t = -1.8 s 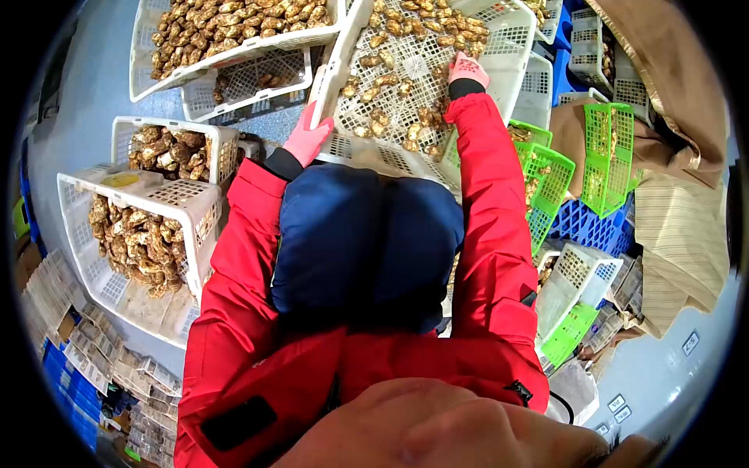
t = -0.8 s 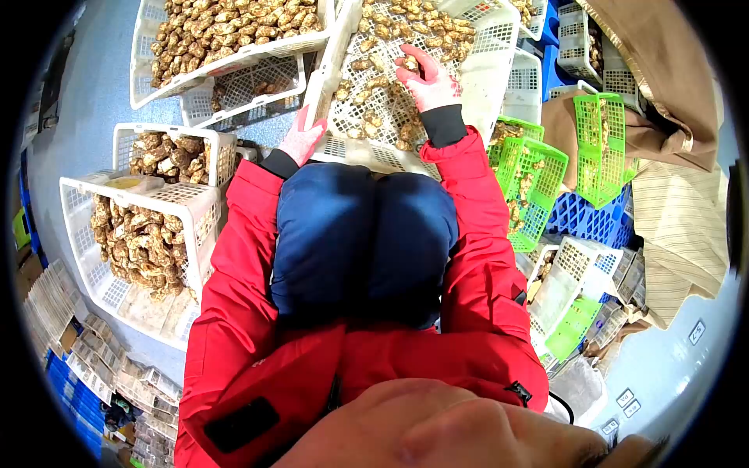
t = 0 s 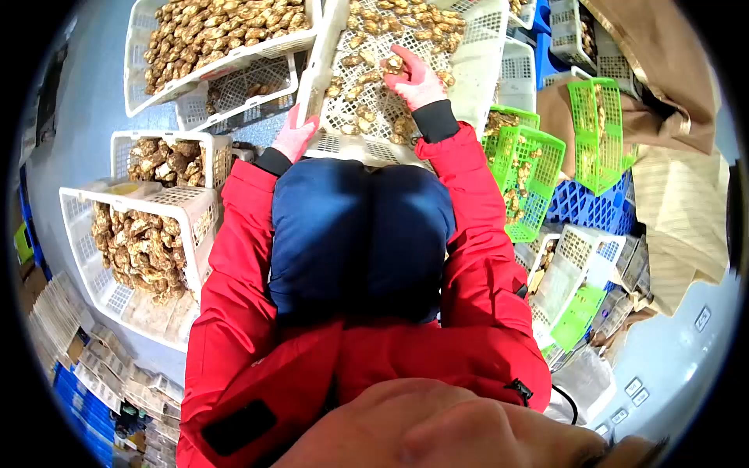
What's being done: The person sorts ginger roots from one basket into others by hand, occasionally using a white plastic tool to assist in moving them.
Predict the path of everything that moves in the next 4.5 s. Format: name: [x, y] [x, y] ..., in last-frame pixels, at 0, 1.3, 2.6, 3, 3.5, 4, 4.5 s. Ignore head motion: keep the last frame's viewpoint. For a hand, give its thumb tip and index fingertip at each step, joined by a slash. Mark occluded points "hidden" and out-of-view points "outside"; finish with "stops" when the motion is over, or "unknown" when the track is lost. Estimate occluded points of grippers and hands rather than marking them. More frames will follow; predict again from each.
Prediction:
ginger root piece: hidden [440, 56] [441, 58] [413, 2] hidden hidden hidden
ginger root piece: hidden hidden hidden hidden [474, 53] [443, 65] [420, 72]
right hand: [386, 81]/[392, 51] [437, 64]/[445, 53] [443, 61]/[439, 50] outside [480, 51]/[478, 38] [450, 61]/[445, 54] [422, 72]/[418, 63]

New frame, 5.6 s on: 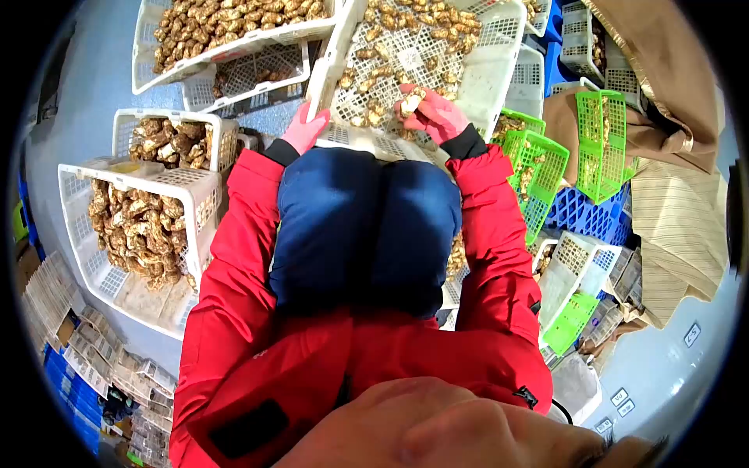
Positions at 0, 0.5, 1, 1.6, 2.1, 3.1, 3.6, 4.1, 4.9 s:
pale ginger root piece: [412, 102] [410, 92] [292, 43] hidden hidden hidden hidden hidden hidden
ginger root piece: hidden hidden hidden [391, 64] [390, 58] [383, 65] [478, 149] hidden hidden
right hand: [426, 102]/[406, 89] [417, 89]/[403, 77] [370, 38]/[359, 24] [398, 61]/[390, 52] [389, 56]/[384, 40] [388, 64]/[381, 46] [475, 159]/[474, 132] [396, 111]/[399, 96] [476, 178]/[475, 168]

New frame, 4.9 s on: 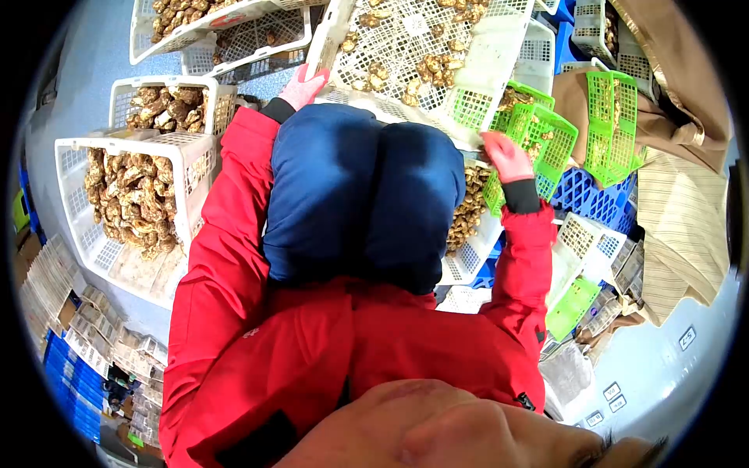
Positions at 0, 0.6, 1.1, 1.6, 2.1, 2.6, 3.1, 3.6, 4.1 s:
ginger root piece: [378, 73] [378, 73] [374, 74] [378, 75] outside hidden hidden hidden hidden
ginger root piece: hidden [347, 42] [347, 42] [347, 42] [347, 42] [348, 36] [365, 15] [372, 2] [395, 8]
right hand: [481, 145]/[481, 135] [411, 67]/[417, 62] [373, 78]/[373, 59] [383, 75]/[374, 63] outside [349, 46]/[358, 29] [369, 7]/outside [384, 2]/outside [407, 5]/outside

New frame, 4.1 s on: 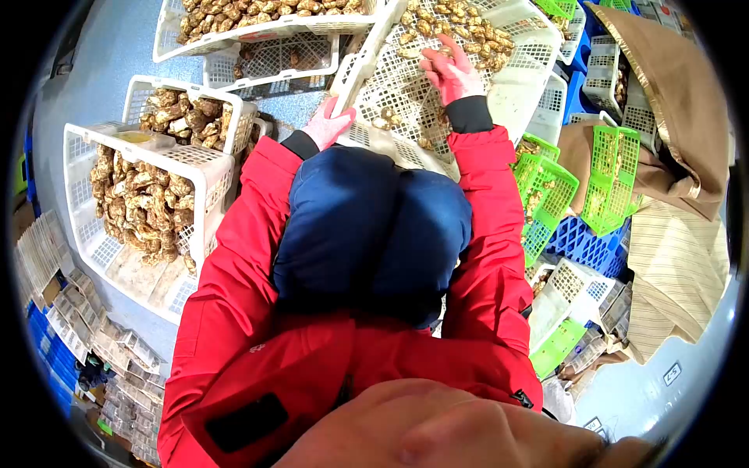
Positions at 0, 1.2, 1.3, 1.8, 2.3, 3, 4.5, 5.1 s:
ginger root piece: hidden [415, 55] [415, 55] [415, 55] [406, 46] [481, 114] hidden hidden
right hand: [443, 58]/[443, 39] [479, 79]/[459, 57] [469, 81]/[458, 59] [445, 81]/[453, 56] [407, 53]/[405, 38] [476, 130]/[475, 104] [443, 87]/[450, 89] [434, 108]/[445, 99]

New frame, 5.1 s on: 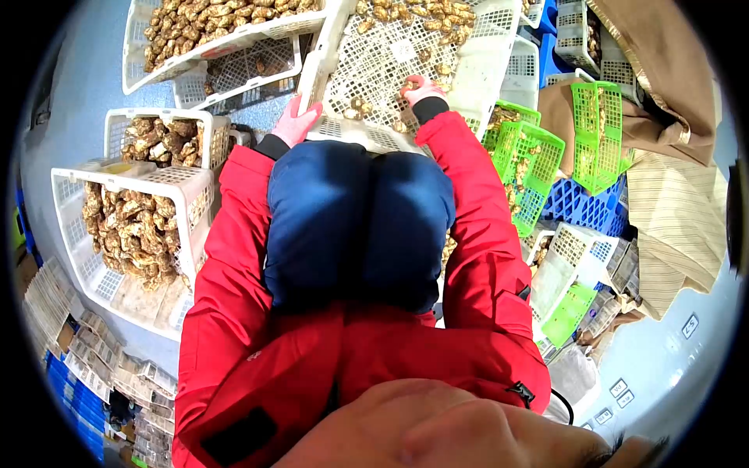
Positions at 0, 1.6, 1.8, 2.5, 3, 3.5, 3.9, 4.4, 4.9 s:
ginger root piece: hidden hidden hidden hidden hidden [438, 26] [420, 38] [418, 42] hidden
right hand: [402, 90]/[412, 80] [449, 58]/[453, 47] [438, 68]/[441, 59] [433, 37]/[431, 25] [427, 80]/[430, 66] [449, 26]/[443, 3] [425, 37]/[420, 19] [448, 27]/[423, 24] [433, 73]/[447, 78]

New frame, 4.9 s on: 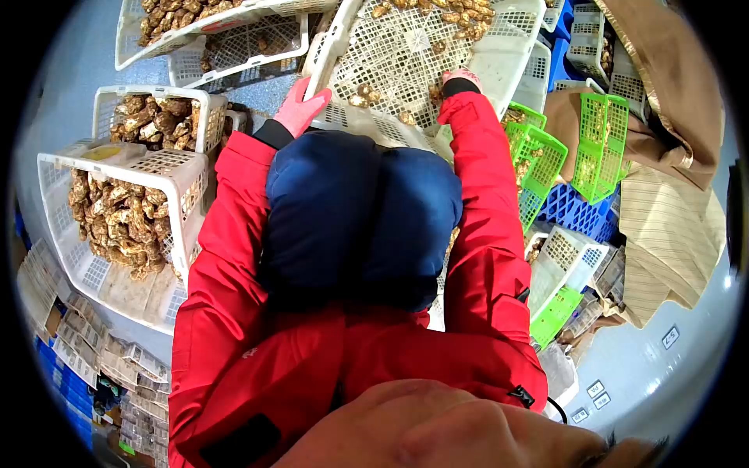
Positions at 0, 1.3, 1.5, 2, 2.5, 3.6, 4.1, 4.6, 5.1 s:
ginger root piece: hidden [436, 94] [429, 90] [435, 61] hidden hidden hidden hidden hidden
ginger root piece: hidden hidden hidden hidden [448, 99] [454, 84] hidden hidden hidden
small pale ginger root piece: [407, 118] [407, 118] [407, 118] [407, 118] [407, 118] [407, 118] [407, 118] [409, 116] [429, 116]
left hand: [324, 94]/[320, 81] [325, 94]/[320, 79] [325, 94]/[318, 79] [325, 94]/[319, 77] [326, 92]/[322, 80] [325, 96]/[319, 77] [321, 96]/[317, 78] [319, 95]/[314, 80] [305, 111]/[306, 88]
right hand: [446, 66]/[460, 73] [439, 51]/[448, 49] [423, 85]/[438, 81] [443, 56]/[433, 40] [451, 18]/[452, 6] [446, 86]/[454, 77] [471, 133]/[467, 123] [410, 114]/[403, 106] [443, 109]/[427, 101]

